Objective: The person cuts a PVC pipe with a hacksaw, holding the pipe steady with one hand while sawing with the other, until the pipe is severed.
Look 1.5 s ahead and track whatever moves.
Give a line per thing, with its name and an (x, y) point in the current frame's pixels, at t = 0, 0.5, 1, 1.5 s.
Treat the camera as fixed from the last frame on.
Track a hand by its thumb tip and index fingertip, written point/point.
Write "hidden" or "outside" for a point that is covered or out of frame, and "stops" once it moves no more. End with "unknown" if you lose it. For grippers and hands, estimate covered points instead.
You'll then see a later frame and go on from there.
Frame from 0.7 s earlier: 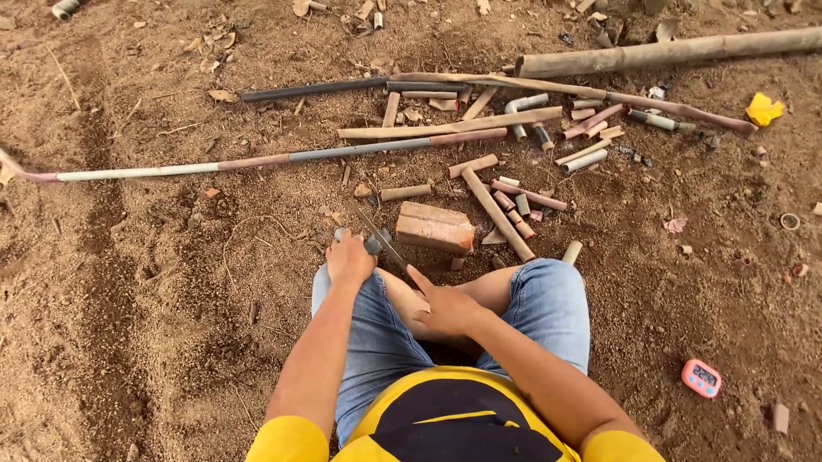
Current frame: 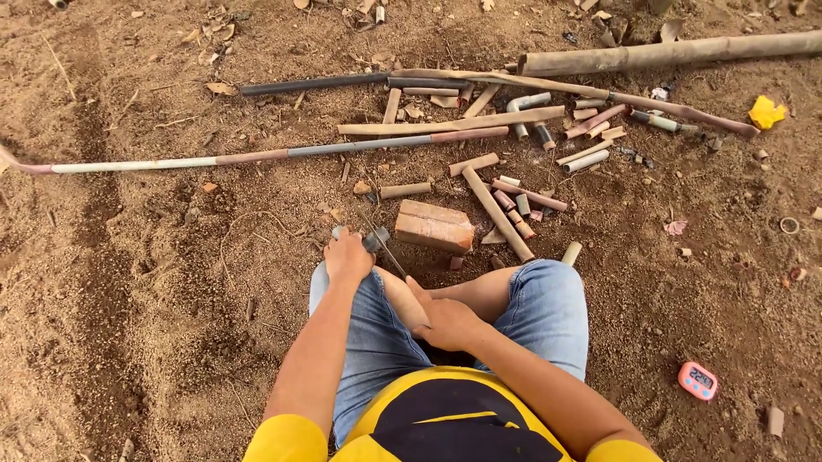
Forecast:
right hand: (417, 331)/(414, 280) (427, 339)/(423, 288) (432, 346)/(429, 292) (418, 330)/(420, 283)

